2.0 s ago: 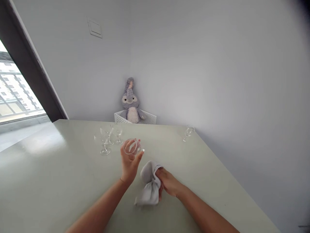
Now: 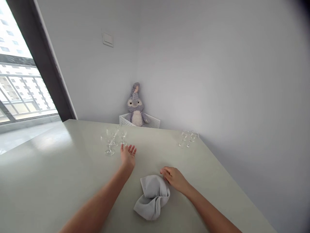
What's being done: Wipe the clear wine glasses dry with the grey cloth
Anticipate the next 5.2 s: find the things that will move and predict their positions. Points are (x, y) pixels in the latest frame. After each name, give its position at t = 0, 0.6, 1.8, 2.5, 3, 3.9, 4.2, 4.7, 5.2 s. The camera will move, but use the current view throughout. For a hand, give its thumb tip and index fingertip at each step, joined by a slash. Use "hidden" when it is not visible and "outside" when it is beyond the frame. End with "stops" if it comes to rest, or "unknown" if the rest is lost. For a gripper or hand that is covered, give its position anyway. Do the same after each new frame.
grey cloth: (153, 196) (151, 200) (182, 159) (149, 167) (156, 175) (157, 173) (161, 175) (156, 175) (156, 176)
clear wine glass: (123, 137) (126, 137) (148, 151) (148, 154) (151, 155) (153, 158) (157, 157) stops
left hand: (128, 145)/(123, 144) (129, 138)/(126, 137) (143, 148)/(146, 148) (148, 151)/(148, 150) (157, 160)/(150, 152) (159, 163)/(155, 154) (156, 159)/(156, 149) (156, 157)/(157, 152) (156, 158)/(159, 152)
right hand: (162, 169)/(164, 178) (158, 190)/(157, 180) (195, 144)/(190, 144) (157, 159)/(157, 159) (164, 158)/(165, 160) (161, 168)/(156, 162) (167, 160)/(161, 159) (160, 167)/(157, 163) (161, 166)/(158, 162)

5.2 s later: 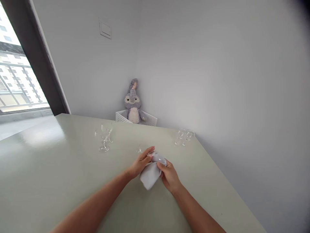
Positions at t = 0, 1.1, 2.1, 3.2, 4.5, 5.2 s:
grey cloth: (152, 173) (152, 177) (147, 179) (158, 163) (159, 160) (161, 162)
clear wine glass: (153, 156) (153, 157) (149, 160) (152, 160) (158, 152) (161, 152)
left hand: (152, 155)/(155, 150) (152, 156)/(155, 151) (151, 155)/(153, 157) (150, 157)/(154, 155) (155, 160)/(154, 168) (157, 165)/(157, 166)
right hand: (157, 164)/(154, 160) (157, 165)/(154, 160) (152, 170)/(150, 162) (158, 164)/(158, 153) (168, 160)/(158, 157) (161, 160)/(159, 159)

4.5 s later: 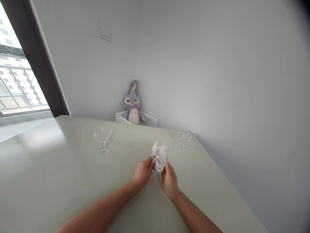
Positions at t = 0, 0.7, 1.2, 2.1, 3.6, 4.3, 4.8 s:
grey cloth: (159, 161) (161, 162) (153, 167) (148, 173) (144, 183) (137, 178) (157, 172)
clear wine glass: (158, 153) (161, 152) (150, 156) (136, 140) (172, 136) stops
clear wine glass: (103, 142) (103, 142) (103, 142) (103, 142) (103, 142) (103, 142) (123, 144)
left hand: (155, 161)/(154, 169) (157, 165)/(157, 166) (153, 159)/(152, 152) (141, 140)/(137, 136) (135, 153)/(131, 149) (96, 144)/(102, 143) (119, 144)/(122, 146)
right hand: (167, 160)/(158, 158) (161, 161)/(159, 159) (156, 163)/(152, 164) (151, 171)/(150, 166) (169, 152)/(168, 150) (139, 189)/(134, 180) (158, 159)/(157, 162)

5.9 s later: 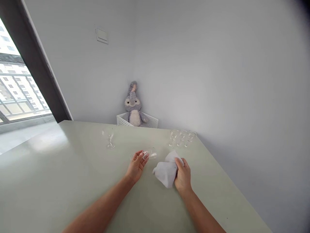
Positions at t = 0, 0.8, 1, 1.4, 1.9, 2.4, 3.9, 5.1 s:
grey cloth: (168, 170) (157, 177) (156, 178) (151, 186) (153, 184) (154, 180) (162, 158) (174, 157)
clear wine glass: (148, 155) (151, 163) (154, 160) (150, 166) (151, 166) (151, 164) (143, 157) (161, 158)
left hand: (142, 154)/(142, 153) (150, 161)/(150, 158) (153, 162)/(154, 156) (151, 161)/(153, 161) (151, 160)/(155, 157) (151, 159)/(154, 161) (145, 154)/(146, 152) (157, 169)/(158, 157)
right hand: (175, 159)/(176, 162) (155, 179)/(153, 163) (160, 169)/(156, 162) (152, 180)/(149, 168) (154, 174)/(153, 167) (153, 177)/(153, 168) (159, 173)/(155, 161) (169, 161)/(174, 153)

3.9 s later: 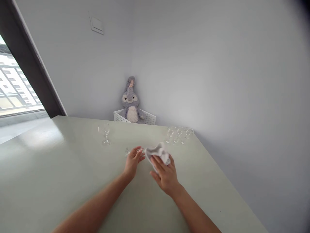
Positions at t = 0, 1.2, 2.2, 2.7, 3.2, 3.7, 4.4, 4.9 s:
grey cloth: (158, 155) (170, 154) (153, 163) (140, 191) (140, 191) (140, 191) (137, 185) (158, 167)
clear wine glass: (139, 153) (156, 154) (140, 142) (154, 151) (173, 139) stops
clear wine glass: (104, 134) (104, 134) (104, 134) (104, 134) (104, 134) (104, 134) (103, 132) (132, 141)
left hand: (142, 151)/(142, 149) (153, 165)/(154, 154) (143, 147)/(135, 135) (156, 158)/(149, 141) (126, 152)/(122, 146) (121, 151)/(117, 147) (94, 134)/(103, 134) (129, 140)/(129, 137)
right hand: (155, 169)/(152, 158) (165, 157)/(170, 149) (152, 169)/(150, 159) (150, 161)/(149, 164) (171, 146)/(171, 148) (171, 148)/(171, 147) (134, 189)/(137, 185) (167, 152)/(160, 154)

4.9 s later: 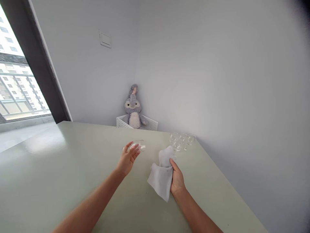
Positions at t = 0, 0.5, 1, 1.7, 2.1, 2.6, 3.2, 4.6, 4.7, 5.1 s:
grey cloth: (162, 174) (154, 176) (150, 187) (157, 181) (150, 181) (156, 184) (169, 155) (158, 167) (158, 171) (151, 177)
clear wine glass: (136, 147) (142, 159) (148, 163) (150, 163) (149, 168) (152, 167) (143, 157) (159, 162) (159, 162) (146, 167)
left hand: (133, 146)/(133, 143) (146, 163)/(144, 155) (152, 168)/(151, 159) (150, 167)/(153, 158) (147, 162)/(152, 165) (146, 170)/(147, 168) (140, 160)/(133, 168) (149, 171)/(153, 159) (151, 171)/(154, 160) (150, 165)/(147, 157)
right hand: (171, 159)/(164, 161) (159, 166)/(151, 162) (156, 172)/(153, 166) (161, 165)/(156, 165) (151, 178)/(150, 181) (156, 177)/(154, 174) (168, 162)/(166, 156) (156, 169)/(151, 166) (156, 168)/(152, 165) (151, 176)/(149, 177)

